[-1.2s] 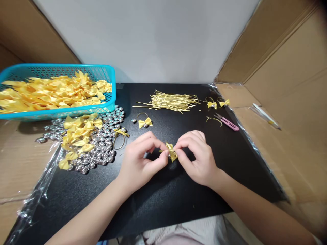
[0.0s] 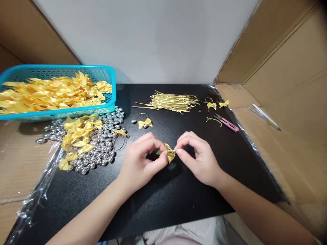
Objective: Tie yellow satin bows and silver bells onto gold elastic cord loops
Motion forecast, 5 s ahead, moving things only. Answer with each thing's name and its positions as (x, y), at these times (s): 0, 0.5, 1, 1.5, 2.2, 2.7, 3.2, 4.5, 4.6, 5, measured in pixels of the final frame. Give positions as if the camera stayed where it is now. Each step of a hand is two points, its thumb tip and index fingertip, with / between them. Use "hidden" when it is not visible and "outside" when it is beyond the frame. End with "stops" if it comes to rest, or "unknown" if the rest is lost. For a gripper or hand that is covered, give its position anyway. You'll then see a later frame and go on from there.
yellow satin bow with silver bell on gold cord loop: (170, 154) (172, 153) (172, 153) (171, 155) (172, 153) (170, 150) (175, 154) (168, 148) (166, 151) (163, 146)
left hand: (164, 149)/(165, 155) (166, 151)/(166, 158) (165, 151)/(166, 157) (164, 151)/(165, 157) (164, 149)/(165, 156) (166, 152)/(166, 156) (167, 149)/(163, 157) (167, 146)/(161, 123) (166, 144)/(162, 124) (158, 142)/(156, 121)
right hand: (177, 149)/(179, 155) (179, 152)/(184, 155) (180, 145)/(188, 146) (180, 146)/(176, 147) (178, 143)/(178, 149) (183, 136)/(181, 141) (189, 136)/(188, 139) (201, 122)/(202, 126) (202, 122)/(202, 125) (194, 135)/(191, 137)

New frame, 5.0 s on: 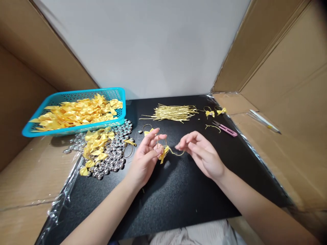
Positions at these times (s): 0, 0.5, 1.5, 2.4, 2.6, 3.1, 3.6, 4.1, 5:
yellow satin bow with silver bell on gold cord loop: (165, 152) (170, 153) (163, 150) (167, 152) (171, 147) (169, 149) (163, 145) (163, 144) (170, 145)
left hand: (161, 148)/(159, 130) (169, 158)/(171, 138) (164, 148)/(160, 132) (170, 158)/(174, 142) (169, 159)/(183, 152) (164, 154)/(173, 142) (158, 149)/(163, 138) (157, 148)/(167, 141) (166, 153)/(176, 150)
right hand: (190, 141)/(189, 143) (172, 156)/(172, 155) (174, 161)/(178, 155) (169, 161)/(171, 157) (169, 159)/(171, 157) (176, 152)/(178, 154) (184, 146)/(191, 159) (179, 149)/(177, 152) (169, 155)/(166, 153)

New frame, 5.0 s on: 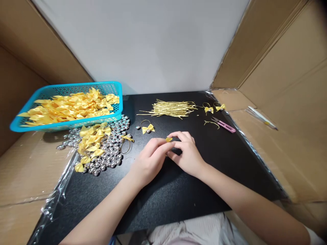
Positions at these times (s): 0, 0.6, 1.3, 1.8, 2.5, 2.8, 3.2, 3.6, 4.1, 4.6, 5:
yellow satin bow with silver bell on gold cord loop: (169, 140) (169, 143) (165, 143) (166, 145) (168, 144) (169, 145) (170, 147) (172, 149) (172, 151) (175, 158) (176, 154)
left hand: (164, 149)/(175, 145) (162, 147)/(172, 144) (168, 145)/(166, 139) (167, 149)/(167, 139) (168, 150)/(165, 147) (169, 148)/(164, 148) (172, 150)/(170, 146) (175, 154)/(172, 148) (173, 152)/(170, 152) (177, 160)/(172, 161) (178, 161)/(174, 152)
right hand: (167, 151)/(164, 149) (181, 143)/(182, 150) (178, 144)/(180, 148) (179, 142)/(180, 147) (177, 145)/(180, 150) (182, 144)/(181, 148) (182, 140)/(180, 138) (187, 133)/(183, 136) (188, 130)/(191, 142) (184, 137)/(182, 142) (181, 138)/(181, 144)

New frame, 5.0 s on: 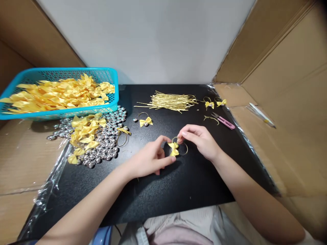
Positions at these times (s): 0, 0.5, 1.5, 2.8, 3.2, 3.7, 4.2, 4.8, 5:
yellow satin bow with silver bell on gold cord loop: (174, 148) (178, 146) (179, 154) (179, 151) stops
left hand: (176, 156)/(172, 146) (179, 144)/(177, 145) (180, 140)/(177, 147) (175, 147)/(177, 151) (175, 149)/(176, 152) (172, 148)/(174, 153) (175, 150)/(177, 151) (174, 148)/(174, 154) (173, 147)/(173, 153)
right hand: (180, 133)/(179, 139) (179, 132)/(181, 137) (179, 146)/(180, 148) (181, 147)/(182, 152) (180, 149)/(181, 154) (179, 151)/(182, 156) (179, 149)/(181, 154) (180, 150)/(182, 156) (180, 148)/(181, 153)

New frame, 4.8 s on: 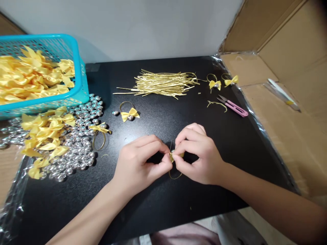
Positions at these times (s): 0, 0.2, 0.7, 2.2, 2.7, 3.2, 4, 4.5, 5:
left hand: (167, 151)/(168, 159) (166, 150)/(167, 158) (170, 153)/(170, 160) (166, 152)/(168, 155) (170, 151)/(170, 155) (171, 153)/(172, 153) (170, 153)/(171, 154) (171, 152)/(170, 156) (172, 153)/(170, 157)

